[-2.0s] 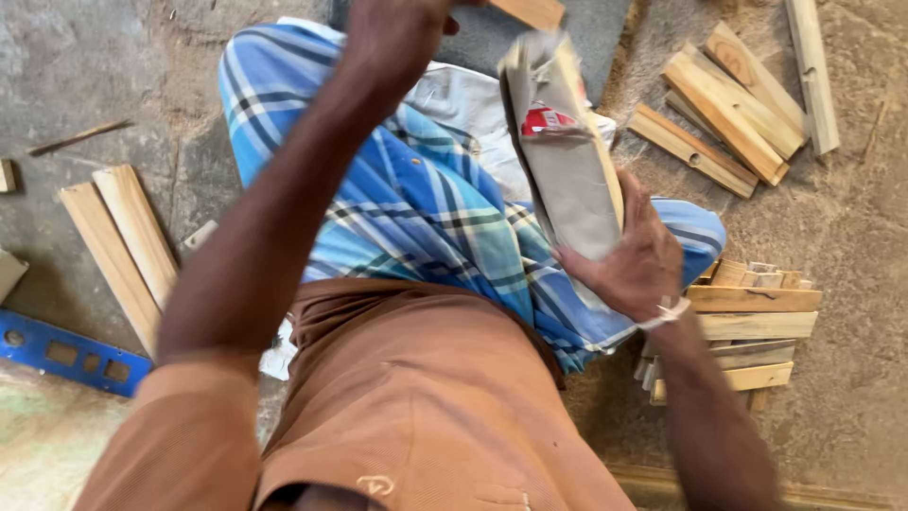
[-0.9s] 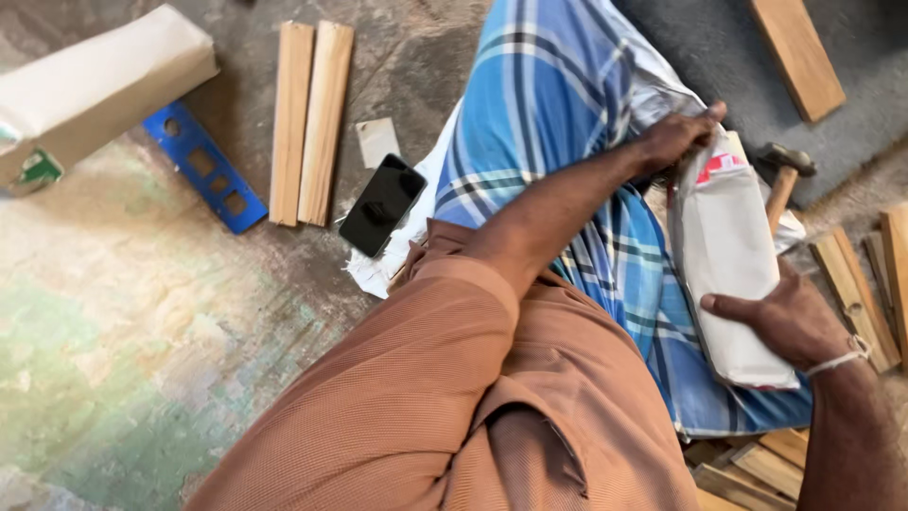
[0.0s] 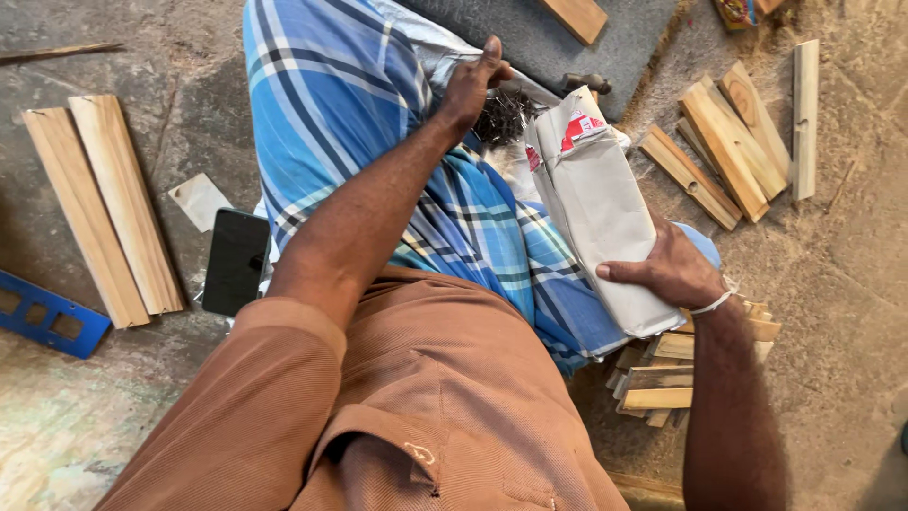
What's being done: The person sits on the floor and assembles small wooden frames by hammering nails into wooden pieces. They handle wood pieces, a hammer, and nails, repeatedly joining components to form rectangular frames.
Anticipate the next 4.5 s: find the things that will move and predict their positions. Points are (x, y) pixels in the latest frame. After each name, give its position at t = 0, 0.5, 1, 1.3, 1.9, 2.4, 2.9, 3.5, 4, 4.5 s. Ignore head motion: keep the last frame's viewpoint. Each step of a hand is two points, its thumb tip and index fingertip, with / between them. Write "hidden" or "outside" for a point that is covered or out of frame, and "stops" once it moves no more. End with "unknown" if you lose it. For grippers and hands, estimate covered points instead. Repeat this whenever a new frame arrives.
paper nail bag with red label: (599, 213) (565, 209) (552, 227) (563, 204) (641, 229) (709, 236) (677, 232) (693, 197) (98, 390) outside
left hand: (489, 42)/(511, 79) (496, 64)/(512, 95) (505, 74)/(509, 107) (507, 80)/(511, 66) (495, 63)/(505, 93) (484, 62)/(486, 90) (636, 234)/(643, 126) (522, 173)/(484, 103) unknown
right hand: (600, 274)/(621, 213) (562, 248)/(584, 197) (561, 257)/(581, 208) (569, 244)/(577, 196) (638, 290)/(657, 223) (647, 293)/(683, 242) (642, 245)/(667, 204) (577, 224)/(593, 157) (501, 42)/(488, 18) outside

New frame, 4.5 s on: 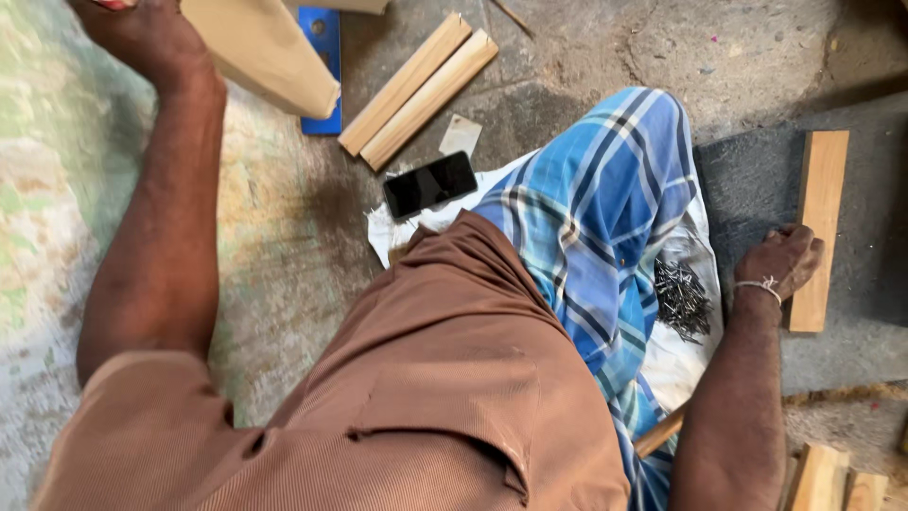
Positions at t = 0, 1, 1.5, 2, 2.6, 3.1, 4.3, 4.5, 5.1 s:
paper nail bag with red label: (255, 50) (351, 70) (305, 57) (310, 24) outside outside (525, 25) (523, 7) (453, 10)
hammer with wooden handle: (661, 431) (661, 431) (661, 431) (661, 431) (661, 431) (661, 431) (661, 431) (661, 431) (792, 395)
left hand: outside (340, 57)/(310, 49) (293, 31)/(277, 73) (292, 3)/(298, 53) (670, 243)/(693, 210) (639, 382)/(642, 370) (611, 58)/(609, 49) (608, 52)/(618, 32) outside
right hand: (772, 252)/(782, 246) (750, 355)/(753, 350) (729, 332)/(745, 327) (715, 325)/(733, 322) (678, 349)/(689, 345) (650, 416)/(653, 394) (700, 346)/(707, 330) (711, 337)/(725, 333) (760, 375)/(765, 376)

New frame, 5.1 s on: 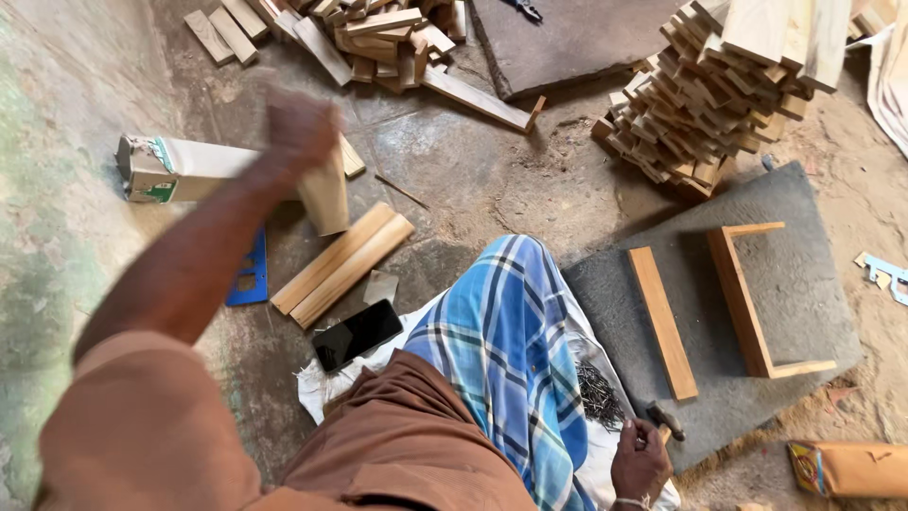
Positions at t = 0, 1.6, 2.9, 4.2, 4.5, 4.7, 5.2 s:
paper nail bag with red label: (321, 177) (306, 110) hidden hidden hidden hidden hidden
hammer with wooden handle: (663, 437) (675, 447) (683, 435) (727, 479) stops
small white card: (380, 288) (380, 288) (396, 280) outside hidden hidden hidden
left hand: (326, 142)/(320, 122) (540, 347)/(549, 337) (387, 272)/(396, 261) (623, 444)/(629, 422) (582, 483)/(567, 457) (606, 478)/(577, 455) (595, 458)/(588, 439)
right hand: (630, 423)/(635, 424) (633, 470)/(664, 460) (648, 442)/(661, 438) outside unknown

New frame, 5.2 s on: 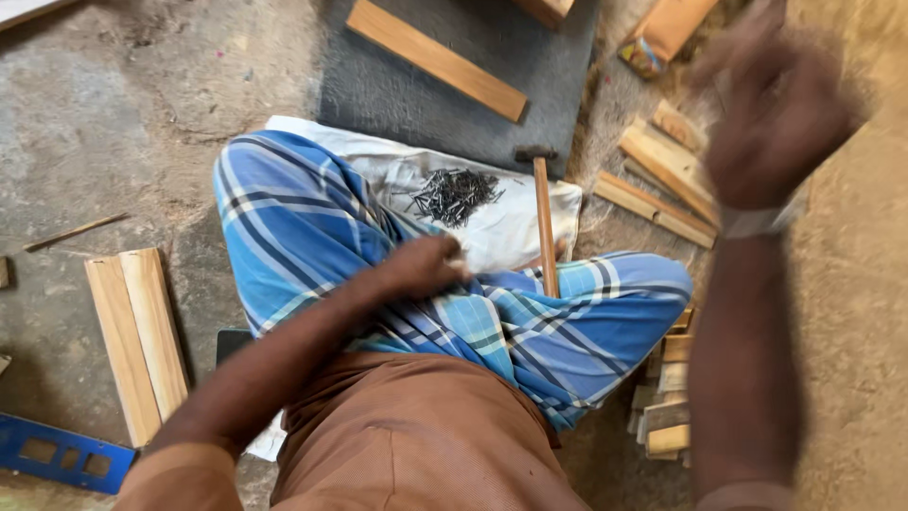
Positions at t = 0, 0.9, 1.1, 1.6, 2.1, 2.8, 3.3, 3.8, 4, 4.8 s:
hammer with wooden handle: (545, 220) (539, 212) (537, 204) (512, 173) (533, 199) (512, 149) (512, 149) (505, 180) (506, 180) (521, 216)
orange-brown wooden slat: (437, 60) (388, 58) (407, 63) (407, 63) (376, 60) (347, 57) (354, 74) (337, 60) (337, 60) (391, 100)
left hand: (466, 275)/(453, 258) (422, 128)/(424, 107) (455, 208)/(463, 194) (458, 184)/(469, 171) unknown
right hand: (787, 60)/(834, 9) (519, 244)/(549, 200) (524, 227)/(543, 198) (500, 199)/(497, 205) (515, 216)/(540, 191) (438, 110)/(440, 95) (473, 135)/(480, 107) (490, 228)/(508, 200) (492, 221)/(498, 203) (507, 245)/(517, 230)

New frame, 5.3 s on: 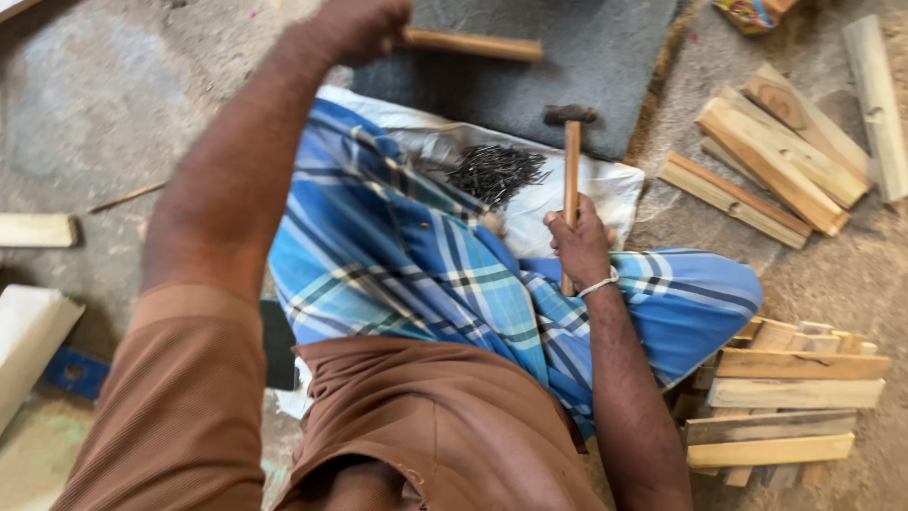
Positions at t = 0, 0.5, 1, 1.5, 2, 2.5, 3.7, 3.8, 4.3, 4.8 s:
hammer with wooden handle: (572, 185) (565, 135) (557, 149) (549, 144) (531, 88) (539, 83) (571, 129) (565, 131) (561, 125) (534, 106)
orange-brown wooden slat: (440, 40) (413, 48) (380, 28) (366, 25) (365, 23) (360, 26) outside outside (415, 35) (374, 14)
left hand: (388, 41)/(402, 35) (449, 57)/(442, 53) (472, 21)/(480, 4) (492, 43)/(495, 8) (492, 37)/(490, 1) (491, 40)/(482, 4) outside outside (398, 36)/(378, 8) (478, 135)/(475, 126)
right hand: (546, 213)/(559, 197) (544, 154)/(542, 159) (550, 166)/(544, 157) (542, 178)/(530, 184) (540, 144)/(563, 124) (543, 140)/(568, 121) (556, 165)/(548, 176) (554, 160)/(545, 171) (544, 152)/(535, 162) (527, 150)/(530, 162)

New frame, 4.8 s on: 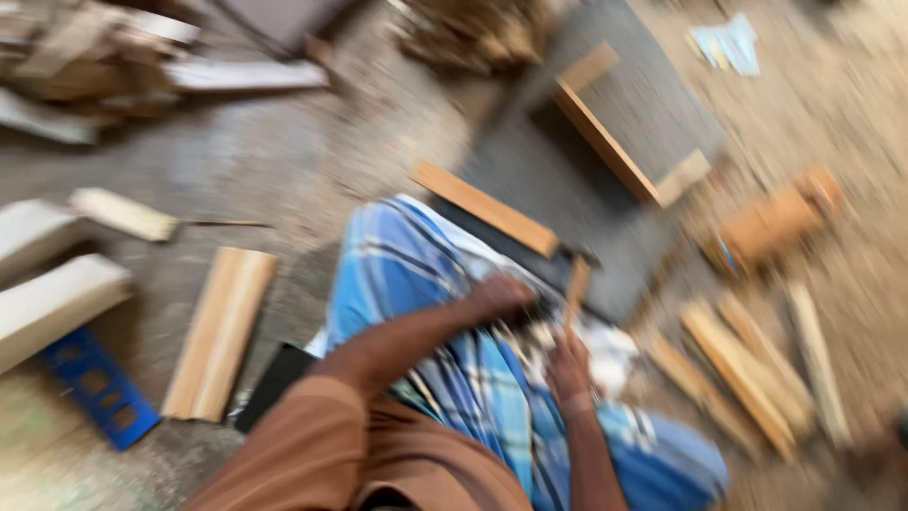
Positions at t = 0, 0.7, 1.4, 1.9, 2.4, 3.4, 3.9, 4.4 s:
hammer with wooden handle: (573, 305) (586, 316) (607, 298) (673, 314) (618, 344) (602, 342) (599, 344) (585, 341)
orange-brown wooden slat: (484, 209) (483, 219) (486, 215) (485, 213) (484, 218) (277, 101) (279, 123) hidden
left hand: (523, 310)/(523, 303) (544, 242)/(554, 235) (558, 249)/(565, 235) (548, 241)/(557, 226) (497, 239)/(514, 214) (279, 109)/(269, 89) (273, 106)/(265, 82) (392, 62)/(384, 48)
right hand: (559, 335)/(558, 345) (572, 341)/(567, 352) (589, 341)/(597, 340) (617, 343)/(635, 339) (596, 366)/(594, 381) (571, 370)/(576, 376) (564, 364)/(577, 369) (556, 367)/(563, 371)

